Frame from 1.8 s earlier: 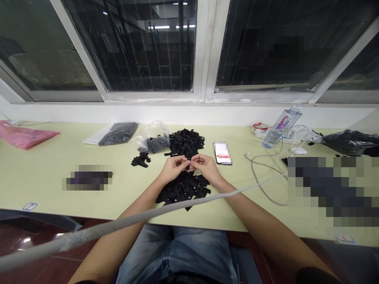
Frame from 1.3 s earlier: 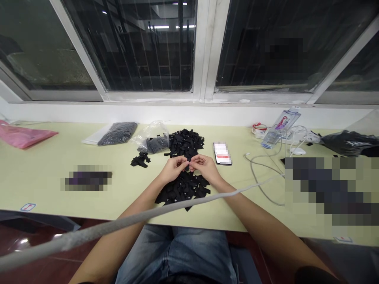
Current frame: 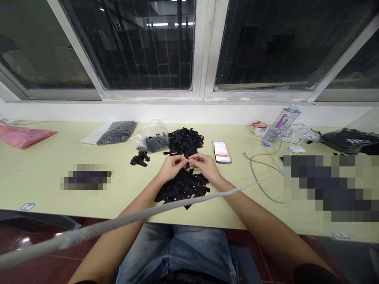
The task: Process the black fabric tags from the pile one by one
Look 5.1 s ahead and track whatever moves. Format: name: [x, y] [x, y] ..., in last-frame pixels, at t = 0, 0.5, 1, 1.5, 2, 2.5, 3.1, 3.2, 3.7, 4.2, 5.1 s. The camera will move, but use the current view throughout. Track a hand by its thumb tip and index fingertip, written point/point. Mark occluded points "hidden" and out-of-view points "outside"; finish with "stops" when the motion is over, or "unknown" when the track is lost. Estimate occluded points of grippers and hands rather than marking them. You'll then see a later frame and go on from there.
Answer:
black fabric tag: [188, 161] [188, 160] [187, 162] [187, 161] [188, 162] [187, 161] [187, 162] [187, 162] [181, 151] hidden hidden
left hand: [188, 161]/[188, 165] [189, 161]/[188, 166] [189, 161]/[188, 166] [187, 158]/[186, 163] [189, 161]/[188, 164] [188, 159]/[187, 163] [187, 158]/[188, 164] [185, 156]/[187, 165] [185, 144]/[184, 147] [182, 151]/[183, 146] [181, 172]/[180, 162]
right hand: [189, 160]/[189, 160] [189, 161]/[189, 158] [188, 162]/[188, 161] [192, 156]/[189, 153] [191, 158]/[190, 153] [192, 159]/[189, 156] [196, 160]/[191, 152] [196, 160]/[190, 153] [196, 158]/[190, 156] [197, 158]/[192, 158] [186, 168]/[181, 164]

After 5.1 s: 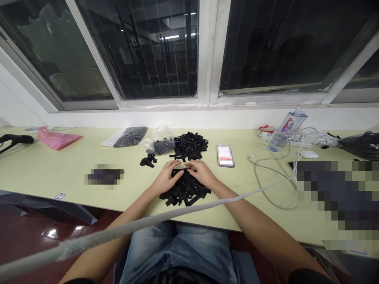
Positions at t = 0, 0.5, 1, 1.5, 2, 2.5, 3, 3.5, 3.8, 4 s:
left hand: [183, 172]/[184, 163] [186, 169]/[187, 164] [187, 169]/[188, 169] [184, 166]/[186, 171] [188, 169]/[186, 166] [185, 165]/[184, 166] [186, 167]/[185, 168] [186, 169]/[188, 169] stops
right hand: [189, 169]/[184, 166] [190, 166]/[189, 161] [189, 166]/[190, 160] [191, 163]/[191, 159] [189, 165]/[189, 164] [197, 157]/[194, 160] [189, 166]/[185, 166] [189, 168]/[187, 167] [189, 167]/[189, 169] [189, 168]/[191, 170]

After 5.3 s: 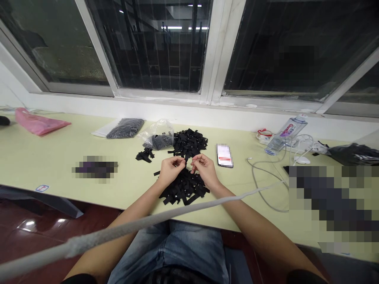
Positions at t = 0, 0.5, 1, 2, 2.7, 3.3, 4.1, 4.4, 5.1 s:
right hand: [193, 161]/[194, 160] [191, 160]/[192, 156] [189, 162]/[189, 159] [190, 163]/[189, 163] [188, 165]/[188, 169] [189, 163]/[189, 166] [189, 162]/[189, 162] [188, 164]/[187, 164] [188, 164]/[189, 159]

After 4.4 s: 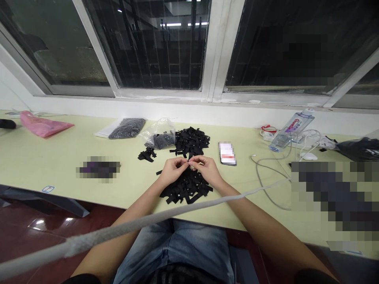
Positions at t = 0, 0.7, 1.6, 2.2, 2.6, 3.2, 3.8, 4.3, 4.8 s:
left hand: [190, 163]/[190, 165] [190, 164]/[189, 168] [190, 162]/[189, 167] [188, 162]/[189, 158] [184, 159]/[187, 159] [186, 159]/[186, 156] [186, 126]/[189, 124] [176, 185]/[176, 166] [191, 163]/[192, 155]
right hand: [190, 162]/[189, 163] [190, 163]/[191, 157] [191, 163]/[192, 165] [193, 160]/[189, 161] [214, 150]/[206, 169] [230, 156]/[215, 181] [202, 155]/[201, 157] [197, 167]/[195, 164] [196, 163]/[196, 163]

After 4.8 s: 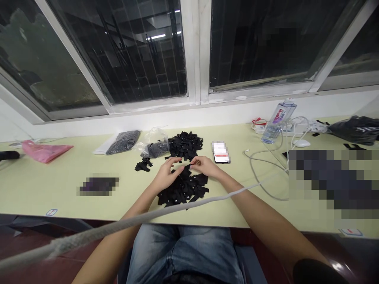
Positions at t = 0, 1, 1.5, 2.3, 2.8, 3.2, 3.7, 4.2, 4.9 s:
left hand: [183, 168]/[184, 159] [184, 163]/[185, 166] [185, 166]/[187, 165] [187, 168]/[189, 167] [189, 170]/[189, 168] [190, 170]/[190, 168] [190, 170]/[189, 168] [184, 164]/[185, 163] [185, 163]/[185, 163]
right hand: [190, 167]/[191, 167] [188, 164]/[187, 165] [188, 165]/[187, 165] [189, 166]/[189, 167] [189, 168]/[190, 169] [189, 169]/[190, 168] [189, 169]/[190, 168] [188, 163]/[190, 164] [186, 164]/[185, 160]

